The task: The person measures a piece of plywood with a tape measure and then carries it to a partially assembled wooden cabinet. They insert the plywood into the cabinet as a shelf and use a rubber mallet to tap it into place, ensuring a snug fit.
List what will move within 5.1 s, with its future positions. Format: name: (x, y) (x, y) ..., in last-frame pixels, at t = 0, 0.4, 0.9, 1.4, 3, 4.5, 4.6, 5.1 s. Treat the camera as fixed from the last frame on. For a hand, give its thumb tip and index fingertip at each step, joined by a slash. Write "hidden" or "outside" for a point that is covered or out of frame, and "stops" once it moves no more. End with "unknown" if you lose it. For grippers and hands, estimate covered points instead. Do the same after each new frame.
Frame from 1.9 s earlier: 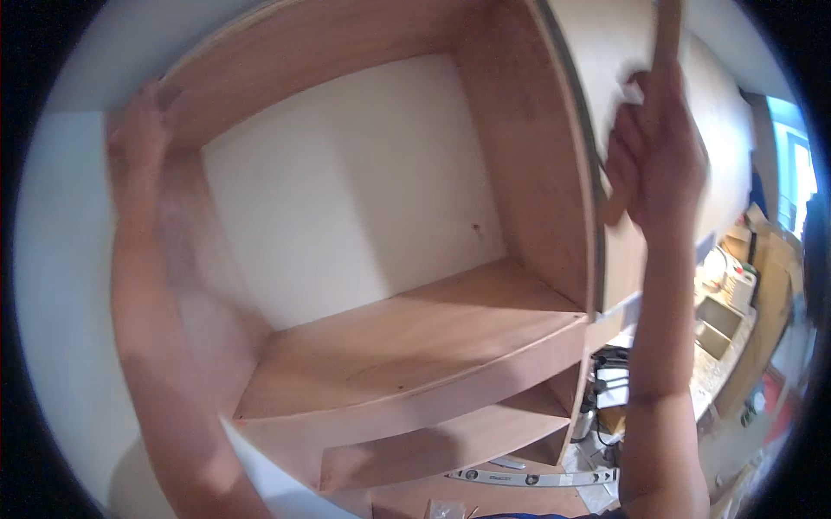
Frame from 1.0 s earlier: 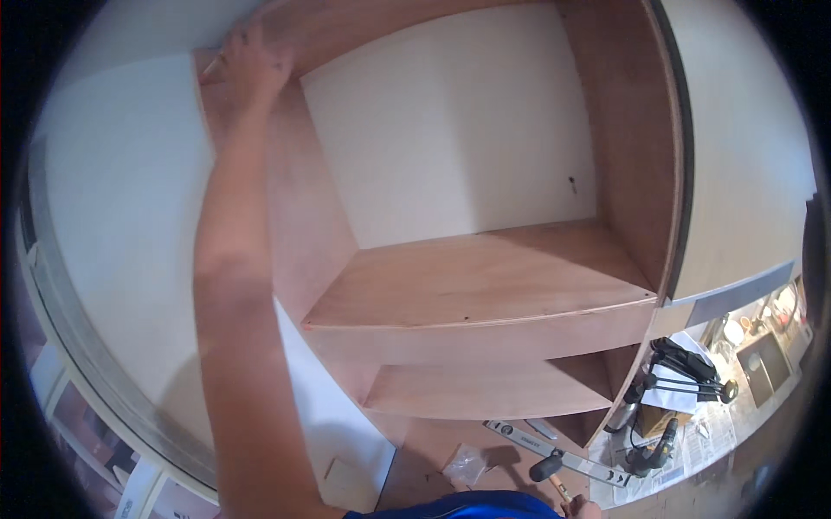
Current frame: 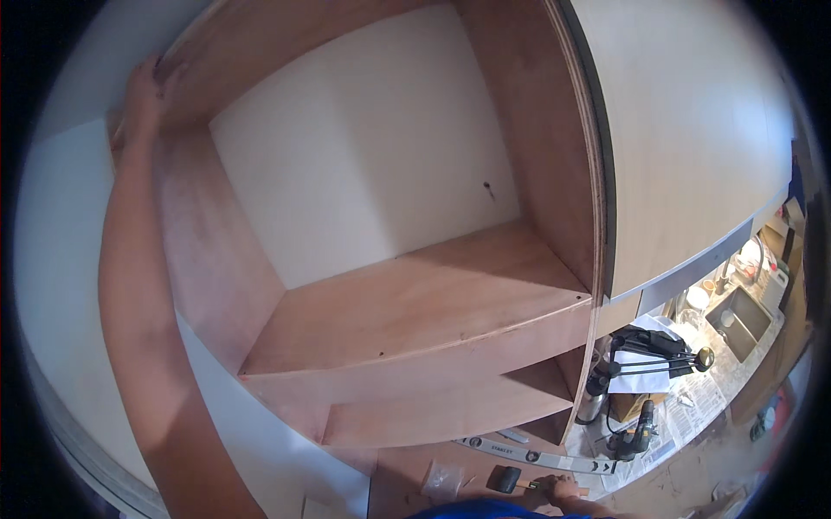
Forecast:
left hand: (180, 61)/(158, 57) (163, 73)/(150, 57) (144, 149)/(118, 133) (197, 227)/(176, 196) (187, 235)/(175, 225) stops
right hand: (547, 489)/(548, 481) (531, 489)/(538, 477) (481, 482)/(483, 419) (393, 406)/(369, 364) (480, 250)/(485, 255) stops

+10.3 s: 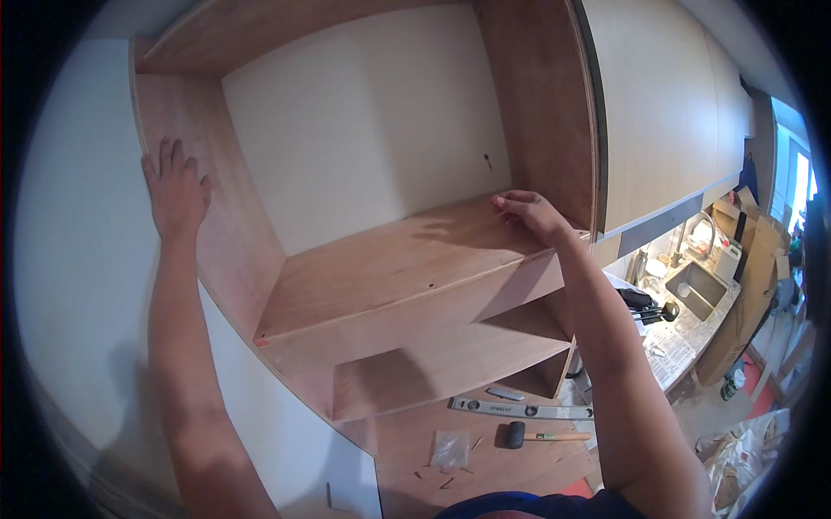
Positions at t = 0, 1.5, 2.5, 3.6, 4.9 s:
left hand: (202, 179)/(188, 167) (199, 180)/(190, 168) (204, 178)/(189, 168) (214, 84)/(187, 54) (242, 5)/(223, 1)
right hand: (496, 199)/(495, 207) outside outside (581, 392)/(590, 386) (541, 425)/(525, 423)

